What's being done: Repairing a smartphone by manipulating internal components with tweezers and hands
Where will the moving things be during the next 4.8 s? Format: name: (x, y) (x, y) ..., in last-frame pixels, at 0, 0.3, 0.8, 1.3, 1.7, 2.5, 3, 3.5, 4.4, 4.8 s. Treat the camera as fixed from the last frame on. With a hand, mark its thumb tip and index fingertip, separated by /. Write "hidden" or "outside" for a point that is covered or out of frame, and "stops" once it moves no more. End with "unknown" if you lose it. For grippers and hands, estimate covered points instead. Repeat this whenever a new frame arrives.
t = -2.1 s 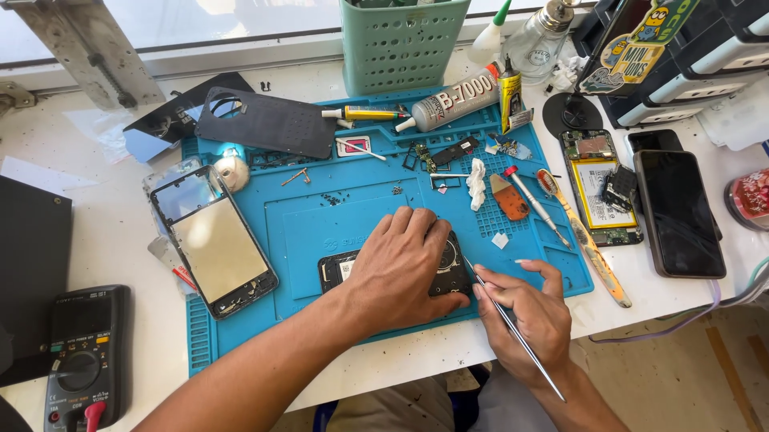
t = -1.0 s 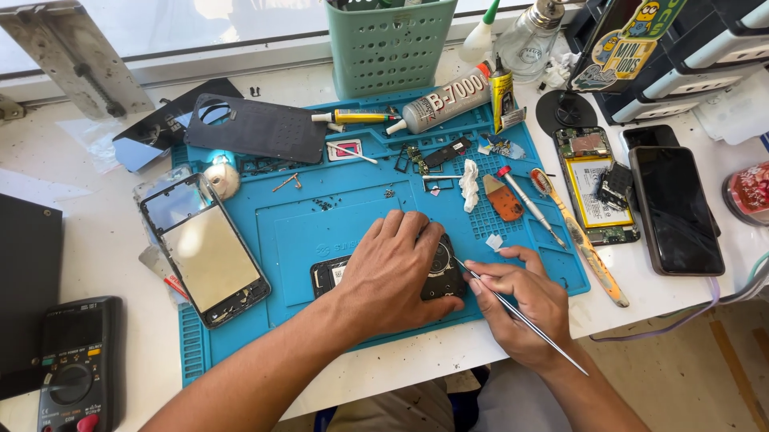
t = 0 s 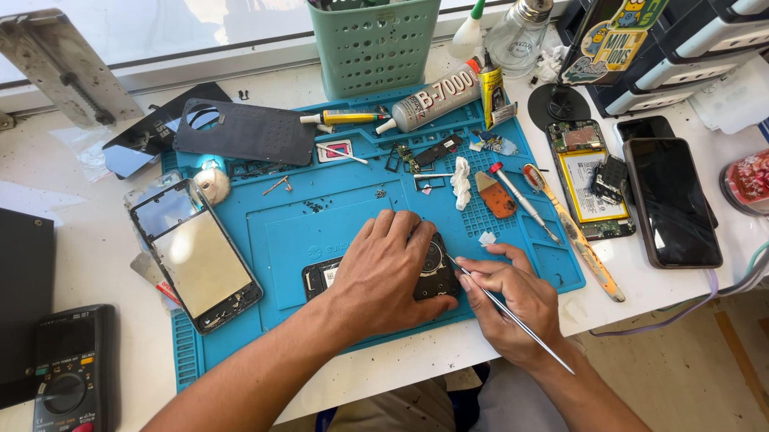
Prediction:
long metal tweezers: (512, 316) (503, 322) (513, 319) (513, 319) (514, 318) (490, 328) (503, 321) (532, 314) (533, 313) (524, 321)
left hand: (457, 308)/(428, 234) (457, 307)/(429, 236) (459, 308)/(429, 232) (459, 308)/(431, 233) (459, 309)/(431, 233) (450, 302)/(430, 235) (460, 299)/(433, 236) (453, 254)/(446, 246) (450, 238)/(435, 243) (445, 233)/(434, 240)
right hand: (462, 285)/(473, 287) (457, 282)/(470, 291) (466, 287)/(479, 291) (462, 287)/(474, 287) (462, 286)/(474, 288) (451, 278)/(460, 294) (456, 274)/(468, 284) (491, 269)/(497, 276) (494, 268)/(500, 273) (481, 275)/(491, 282)

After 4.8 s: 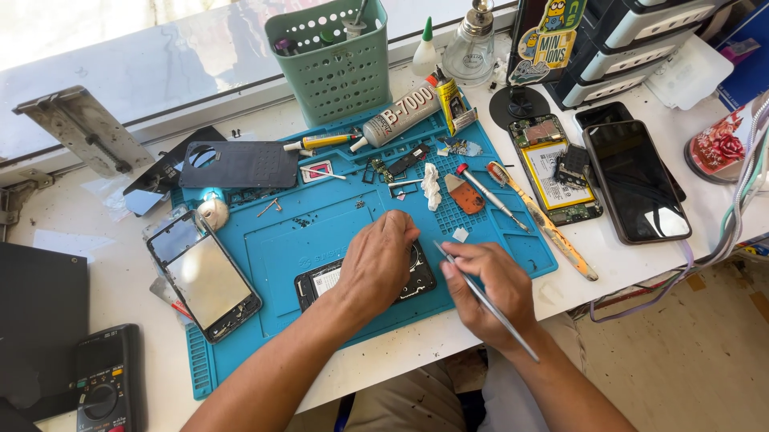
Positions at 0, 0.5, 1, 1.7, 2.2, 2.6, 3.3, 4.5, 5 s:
long metal tweezers: (485, 301) (463, 330) (462, 329) (470, 328) (474, 331) (471, 331) (470, 329) (482, 303) (488, 311)
left hand: (417, 232)/(409, 239) (409, 224)/(403, 228) (389, 213)/(388, 219) (422, 243)/(410, 248) (415, 231)/(396, 243) (418, 237)/(404, 237) (404, 228)/(398, 231) unknown
right hand: (444, 264)/(454, 270) (418, 295)/(434, 295) (419, 293)/(433, 293) (427, 289)/(439, 288) (434, 293)/(447, 296) (427, 292)/(444, 296) (428, 290)/(445, 295) (450, 265)/(462, 275) (460, 261)/(467, 265)

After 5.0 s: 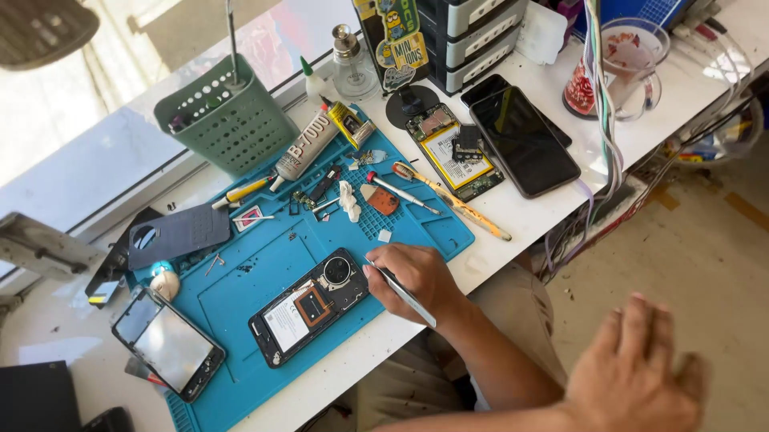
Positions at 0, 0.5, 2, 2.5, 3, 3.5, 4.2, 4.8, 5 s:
black smartphone with exposed back and round camera: (311, 307) (311, 307) (295, 300) stops
long metal tweezers: (402, 293) (423, 263) (408, 268) (393, 288) (384, 291) (378, 296) (384, 320) (390, 330) (396, 333)
left hand: (683, 365)/(696, 334) (422, 429)/(427, 420) (353, 296)/(320, 244) (359, 293)/(329, 246) (364, 292)/(328, 246) stops
right hand: (364, 258)/(374, 258) (377, 249)/(383, 251) (365, 262)/(376, 259) (354, 273)/(366, 279) (352, 278)/(360, 277) (344, 273)/(352, 277) (350, 293)/(357, 300) (357, 304)/(364, 309) (363, 309)/(370, 314)

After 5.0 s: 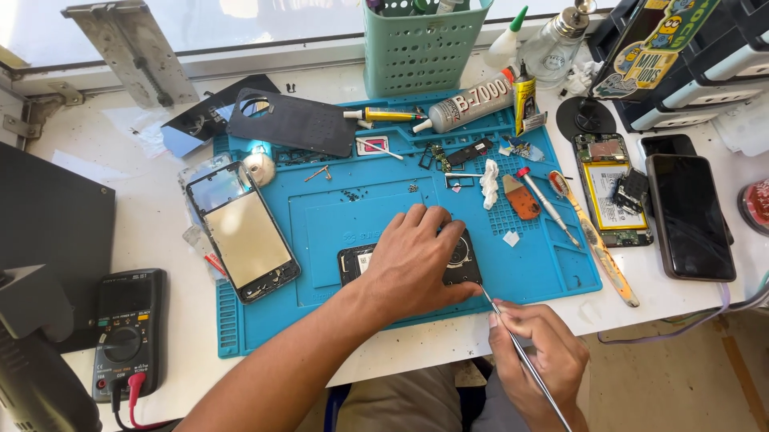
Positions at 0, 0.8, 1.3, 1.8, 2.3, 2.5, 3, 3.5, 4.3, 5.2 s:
black smartphone with exposed back and round camera: (408, 264) (408, 265) (409, 265) (409, 268) (411, 272) (414, 271) (417, 276) (425, 272) (447, 277) (446, 274)
long metal tweezers: (526, 359) (526, 334) (529, 337) (523, 324) (536, 336) (541, 340) (549, 346) (574, 355) (576, 359) (568, 372)
left hand: (481, 295)/(461, 228) (475, 308)/(459, 230) (476, 306)/(457, 231) (471, 310)/(457, 224) (460, 318)/(453, 238) (457, 324)/(461, 240) (451, 337)/(474, 257) (448, 339)/(491, 265) (462, 342)/(516, 304) (483, 284)/(417, 205)
right hand: (493, 314)/(499, 324) (492, 295)/(498, 301) (493, 295)/(497, 302) (488, 289)/(496, 294) (501, 299)/(510, 299) (506, 302)/(514, 303) (515, 310)/(526, 309) (541, 315)/(544, 313) (545, 318)/(545, 316) (530, 333)/(539, 342)

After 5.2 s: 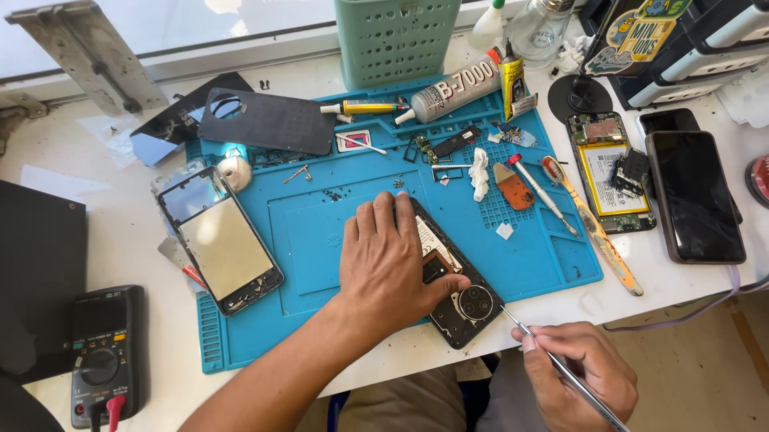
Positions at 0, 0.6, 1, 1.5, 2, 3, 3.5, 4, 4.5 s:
long metal tweezers: (567, 372) (543, 384) (539, 379) (561, 370) (578, 361) (580, 370) (573, 367) (580, 370) (556, 369)
right hand: (526, 331)/(535, 341) (517, 337)/(521, 353) (514, 331)/(518, 355) (518, 330)/(525, 343) (526, 324)/(533, 331) (529, 338)/(535, 341) (531, 335)/(540, 338) (527, 333)/(532, 339) (513, 332)/(524, 338)

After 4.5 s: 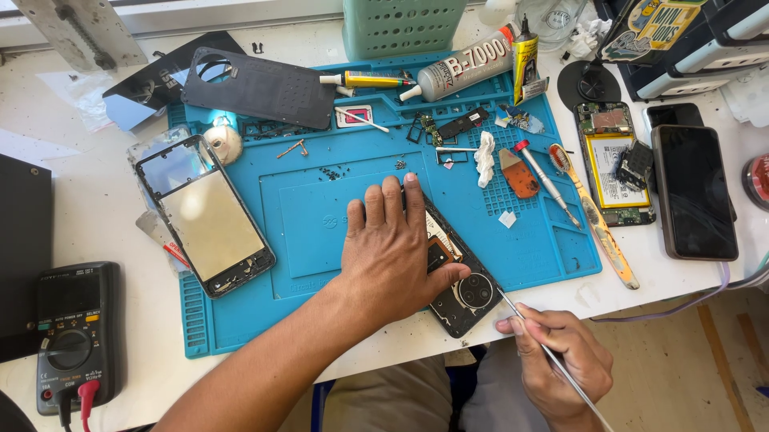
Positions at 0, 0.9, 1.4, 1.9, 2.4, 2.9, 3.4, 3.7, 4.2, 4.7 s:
long metal tweezers: (558, 362) (564, 367) (560, 357) (547, 353) (575, 359) (631, 353) (590, 349) (563, 357) (579, 355) (560, 350)
left hand: (472, 271)/(411, 177) (471, 270)/(409, 176) (473, 271)/(411, 177) (474, 269)/(410, 176) (472, 267)/(411, 175) (470, 275)/(458, 197) (482, 310)/(436, 223) (492, 309)/(436, 243) (492, 300)/(438, 243) (490, 303)/(446, 245)
right hand: (515, 324)/(526, 330) (521, 340)/(536, 342) (512, 323)/(528, 329) (509, 315)/(521, 318) (515, 316)/(518, 310) (543, 322)/(557, 322) (525, 319)/(535, 320) (507, 314)/(524, 318) (520, 314)/(538, 326) (507, 306)/(520, 311)

